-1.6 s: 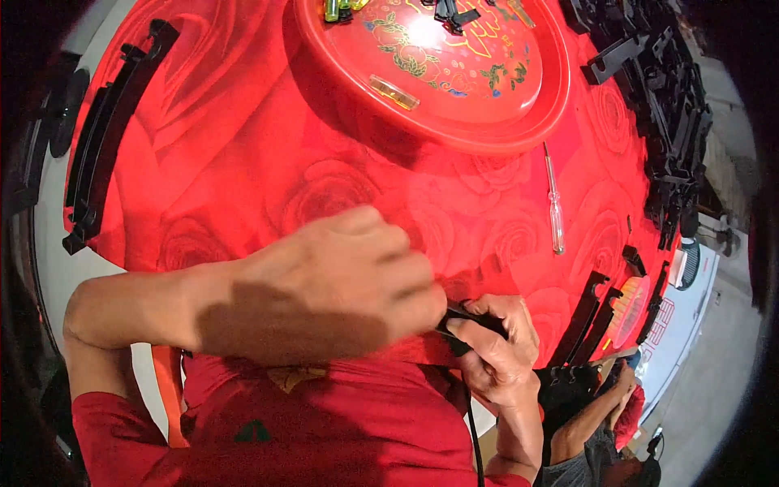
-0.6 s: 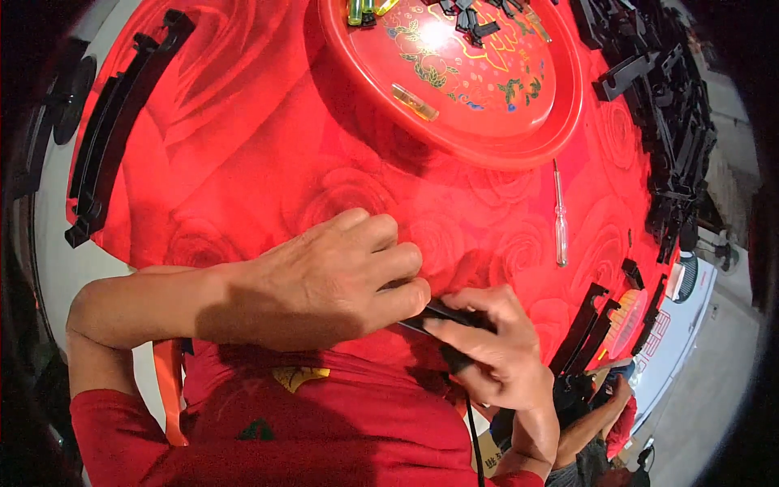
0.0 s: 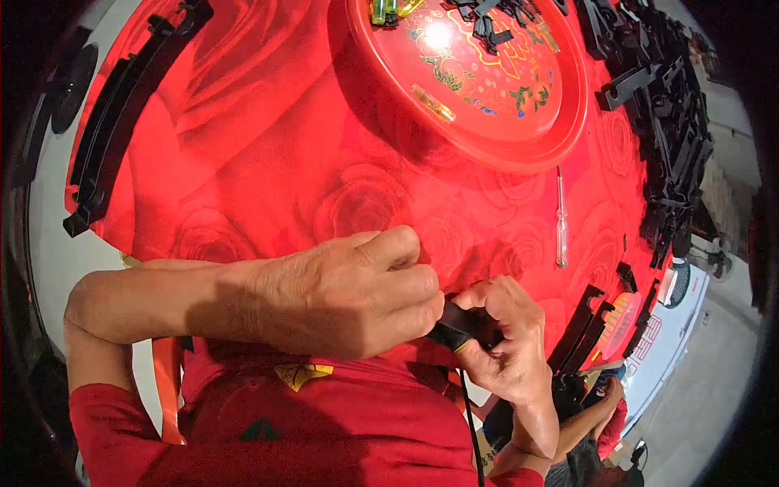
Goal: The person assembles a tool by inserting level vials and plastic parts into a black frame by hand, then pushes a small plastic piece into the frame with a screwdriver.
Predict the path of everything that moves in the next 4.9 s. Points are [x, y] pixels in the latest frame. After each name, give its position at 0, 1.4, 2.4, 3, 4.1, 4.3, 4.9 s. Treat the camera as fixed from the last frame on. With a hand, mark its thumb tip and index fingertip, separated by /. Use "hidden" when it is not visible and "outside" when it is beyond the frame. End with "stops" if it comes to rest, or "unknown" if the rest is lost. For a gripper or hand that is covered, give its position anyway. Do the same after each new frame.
long black plastic frame: [448, 323] [450, 312] [439, 325] [442, 312] [466, 318] stops
small black plastic clip: hidden hidden [465, 292] [452, 322] [458, 334] stops
left hand: [401, 323]/[431, 304] [396, 319]/[402, 307] [438, 298]/[430, 294] [398, 319]/[415, 288] [414, 329]/[437, 306] [416, 327]/[436, 306] [419, 325]/[441, 306]
right hand: [457, 337]/[459, 306] [517, 77]/[507, 40] [481, 306]/[496, 290] [476, 337]/[483, 318] [481, 352]/[487, 336] [479, 352]/[484, 335] [479, 358]/[493, 337]

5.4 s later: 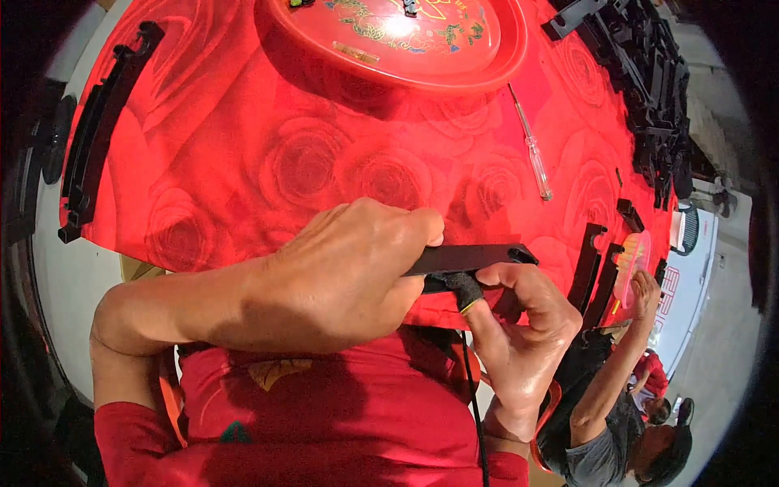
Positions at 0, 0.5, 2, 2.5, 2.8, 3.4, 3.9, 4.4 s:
long black plastic frame: [453, 259] [452, 258] [422, 271] stops
small black plastic clip: [438, 281] [440, 277] [444, 264] [402, 249] [386, 224] [374, 196] stops
clear-handled screwdriver: [532, 144] [532, 144] [532, 144] [530, 138] [525, 188] [429, 243] [418, 247] [416, 244]
left hand: [398, 268]/[417, 250] [400, 268]/[410, 252] [416, 282]/[433, 244] [409, 272]/[404, 262] [385, 251]/[388, 232] [371, 225]/[381, 205] [366, 220]/[370, 199] [364, 222]/[366, 204]
right hand: [471, 303]/[488, 284] [485, 289]/[490, 284] [464, 281]/[482, 279] [539, 161]/[549, 140] [542, 241]/[543, 223] [448, 290]/[465, 271] [438, 297]/[457, 275] [436, 296]/[452, 276]

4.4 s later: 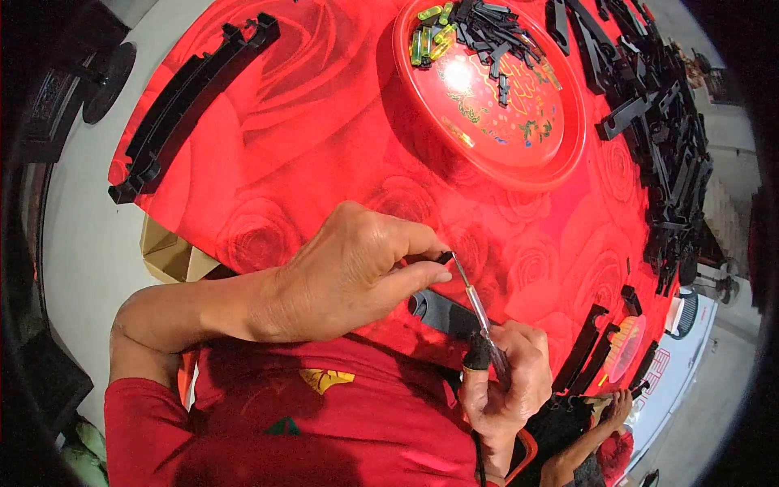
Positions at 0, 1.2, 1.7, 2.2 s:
small black plastic clip: [443, 258] [446, 234] [443, 212] [477, 302]
clear-handled screwdriver: [477, 306] [464, 311] [508, 313] [557, 275]
left hand: [434, 278]/[437, 262] [450, 240]/[449, 241] [453, 213]/[459, 208] [482, 317]/[482, 295]
right hand: [470, 346]/[491, 333] [461, 350]/[478, 338] [500, 350]/[516, 343] [487, 340]/[505, 311]

